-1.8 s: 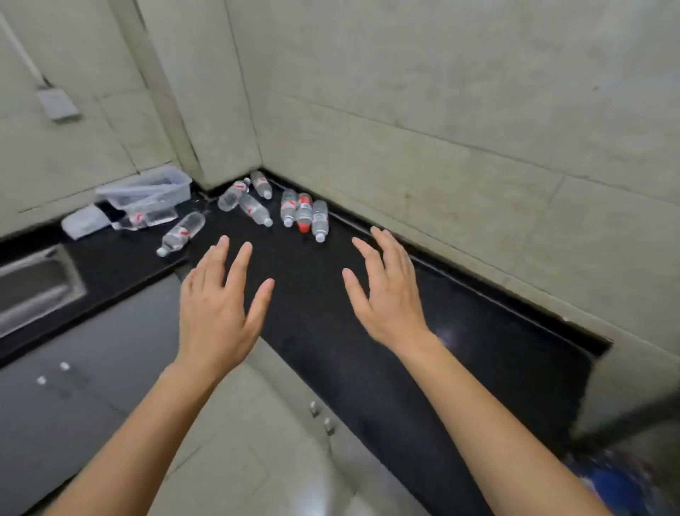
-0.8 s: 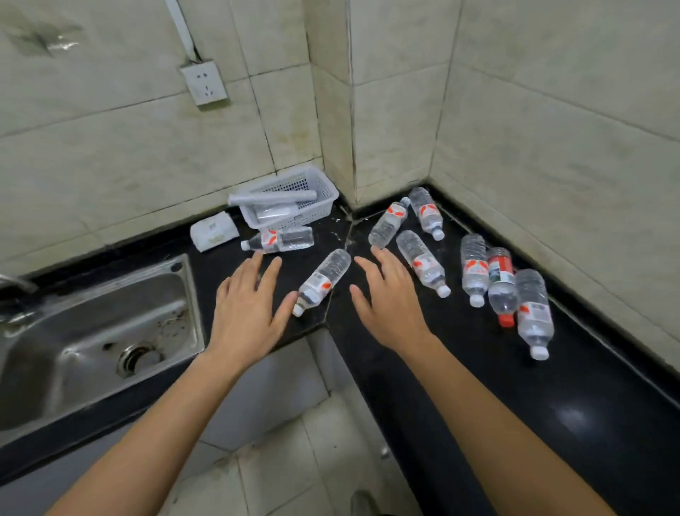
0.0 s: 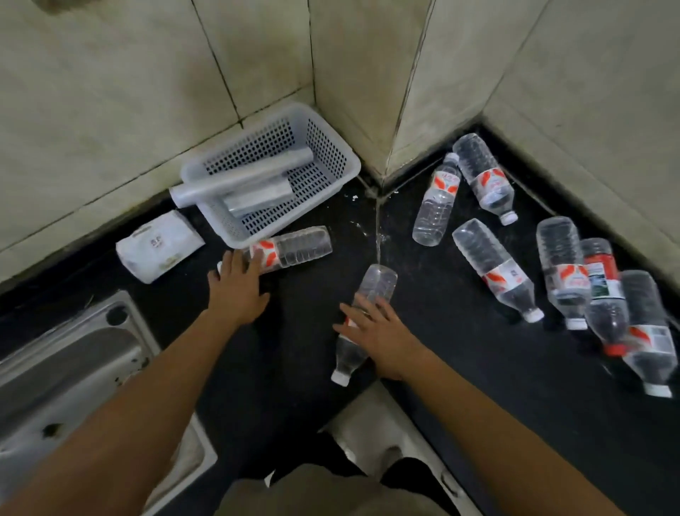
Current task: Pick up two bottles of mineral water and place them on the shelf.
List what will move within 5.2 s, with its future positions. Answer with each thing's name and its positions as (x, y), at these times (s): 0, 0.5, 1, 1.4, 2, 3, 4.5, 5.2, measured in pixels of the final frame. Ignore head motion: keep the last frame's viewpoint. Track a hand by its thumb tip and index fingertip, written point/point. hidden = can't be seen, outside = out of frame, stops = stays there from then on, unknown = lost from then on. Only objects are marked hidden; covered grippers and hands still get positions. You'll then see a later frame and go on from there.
clear water bottle with white cap and red-white label: (282, 251) (290, 244) (398, 296) (459, 336) (459, 327) outside hidden hidden
clear water bottle with white cap and red-white label: (363, 319) (367, 304) (490, 329) (529, 393) (513, 385) hidden hidden hidden
left hand: (269, 295)/(254, 248) (270, 282)/(260, 240) (379, 312)/(371, 280) (486, 324)/(463, 305) (483, 326)/(476, 297) unknown
right hand: (375, 354)/(337, 318) (357, 323)/(342, 293) (468, 351)/(500, 301) (509, 406)/(556, 363) (481, 387)/(531, 367) unknown

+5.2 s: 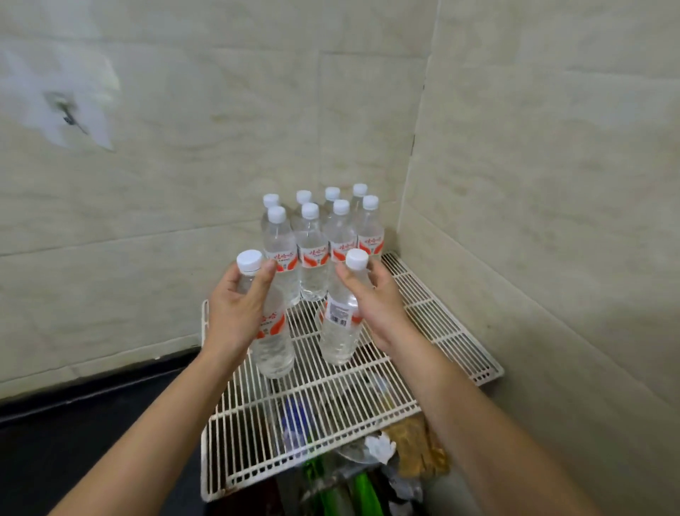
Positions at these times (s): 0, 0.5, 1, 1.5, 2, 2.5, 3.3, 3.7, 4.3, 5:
clear water bottle with white cap and red-white label: (268, 317) (280, 301) (291, 289) (290, 277) (286, 277) (287, 277) (287, 277) hidden hidden hidden
clear water bottle with white cap and red-white label: (344, 309) (336, 296) (343, 289) (326, 274) (322, 270) (319, 268) (319, 268) hidden hidden hidden
left hand: (273, 262)/(275, 256) (277, 254)/(283, 257) (293, 244)/(286, 241) (309, 292)/(283, 255) (296, 314)/(287, 297) (308, 363)/(282, 334) outside unknown
right hand: (334, 265)/(348, 254) (317, 256)/(320, 244) (330, 248)/(326, 239) (324, 290)/(341, 252) (321, 307)/(337, 309) (342, 350)/(344, 328) (281, 435)/(288, 400) outside outside outside

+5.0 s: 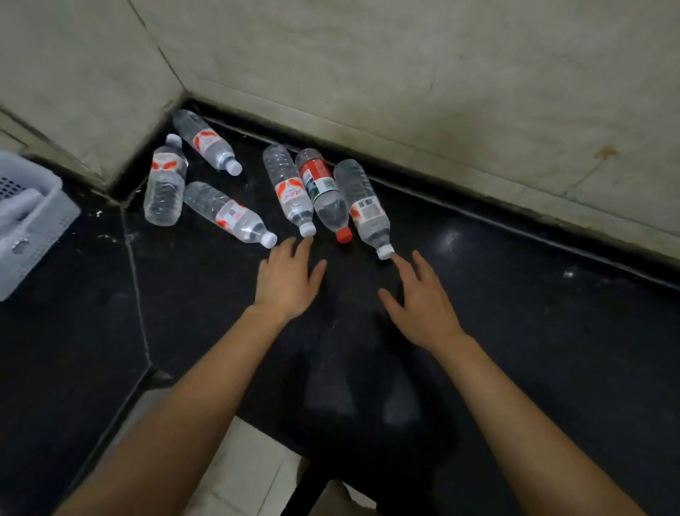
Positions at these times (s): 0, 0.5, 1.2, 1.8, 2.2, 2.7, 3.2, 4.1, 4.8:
clear water bottle with white cap and red-white label: (289, 189) (287, 188) (299, 261) (337, 283) (345, 286) (346, 279) (478, 446) hidden hidden
clear water bottle with white cap and red-white label: (363, 207) (362, 205) (400, 276) (425, 318) (426, 319) (429, 340) (565, 512) hidden hidden
left hand: (321, 263)/(304, 238) (319, 250)/(310, 224) (311, 308)/(307, 297) (340, 286)/(351, 245) (357, 306)/(354, 241) (360, 300)/(346, 251) (538, 464)/(522, 384) unknown
right hand: (382, 290)/(396, 253) (371, 273)/(370, 249) (404, 314)/(406, 306) (437, 298)/(442, 274) (397, 340)/(449, 294) (397, 345)/(450, 334) outside/(625, 483) unknown

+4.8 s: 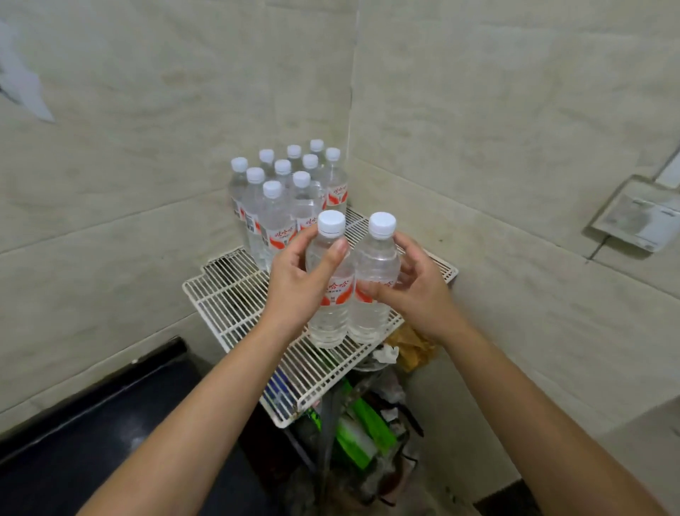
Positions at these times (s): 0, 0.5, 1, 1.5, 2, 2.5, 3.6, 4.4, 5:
clear water bottle with white cap and red-white label: (330, 281) (355, 239) (357, 238) (367, 198) (341, 207) (342, 206) hidden hidden hidden
clear water bottle with white cap and red-white label: (374, 279) (376, 234) (397, 223) (388, 197) (361, 199) (362, 199) hidden hidden hidden
left hand: (342, 238)/(334, 222) (357, 209)/(340, 203) (355, 211)/(339, 193) (373, 160)/(352, 155) (343, 176)/(321, 171) (346, 171)/(317, 159) unknown
right hand: (361, 287)/(382, 229) (372, 238)/(362, 206) (382, 201)/(376, 183) (371, 165)/(366, 157) (353, 168)/(349, 157) (350, 164)/(345, 149) outside unknown

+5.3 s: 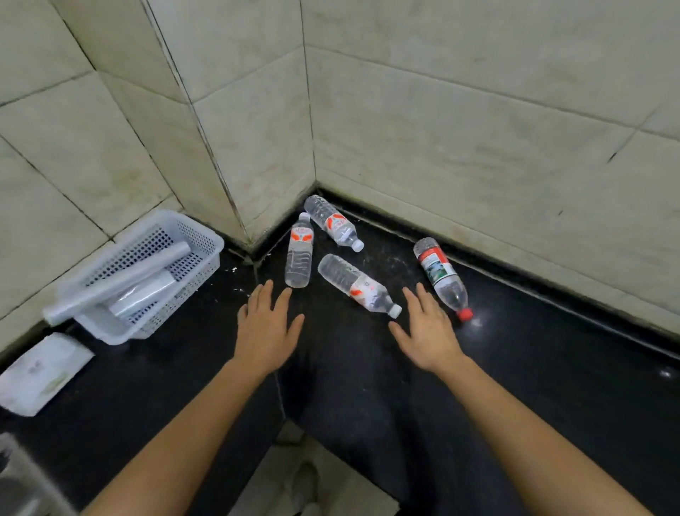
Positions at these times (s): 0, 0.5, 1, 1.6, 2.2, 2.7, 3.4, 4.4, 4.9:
clear water bottle with white cap and red-white label: (300, 251) (301, 242) (306, 272) (315, 331) (313, 323) (329, 328) (405, 387) hidden hidden
clear water bottle with white cap and red-white label: (358, 285) (357, 283) (366, 279) (413, 295) (412, 296) (417, 315) (498, 470) hidden hidden
left hand: (298, 317)/(283, 292) (316, 272)/(305, 246) (310, 315)/(311, 286) (308, 379)/(302, 321) (332, 318)/(318, 289) (339, 344)/(330, 305) (425, 405)/(404, 351) unknown
right hand: (391, 322)/(408, 287) (379, 321)/(394, 296) (386, 314)/(387, 310) (423, 266)/(422, 273) (400, 292)/(428, 274) (406, 324)/(426, 295) (469, 465)/(537, 441) unknown

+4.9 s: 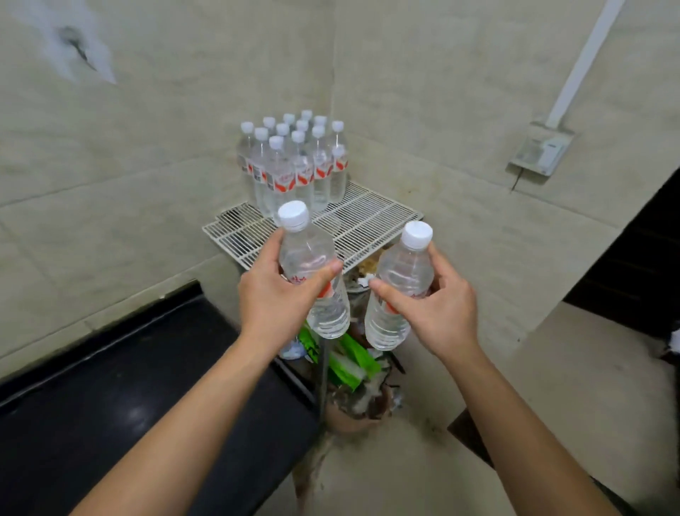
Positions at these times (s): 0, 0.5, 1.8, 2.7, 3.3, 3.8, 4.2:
clear water bottle with white cap and red-white label: (314, 271) (307, 186) (298, 198) (294, 194) (294, 194) hidden hidden
clear water bottle with white cap and red-white label: (398, 287) (375, 189) (318, 194) (307, 193) (307, 193) hidden hidden
left hand: (340, 261)/(303, 228) (324, 173)/(291, 158) (317, 229)/(300, 215) (307, 222)/(273, 209) (250, 350)/(197, 375) unknown
right hand: (373, 280)/(413, 233) (361, 176)/(380, 157) (336, 221)/(328, 207) (335, 195)/(335, 182) (267, 289)/(240, 267) outside outside

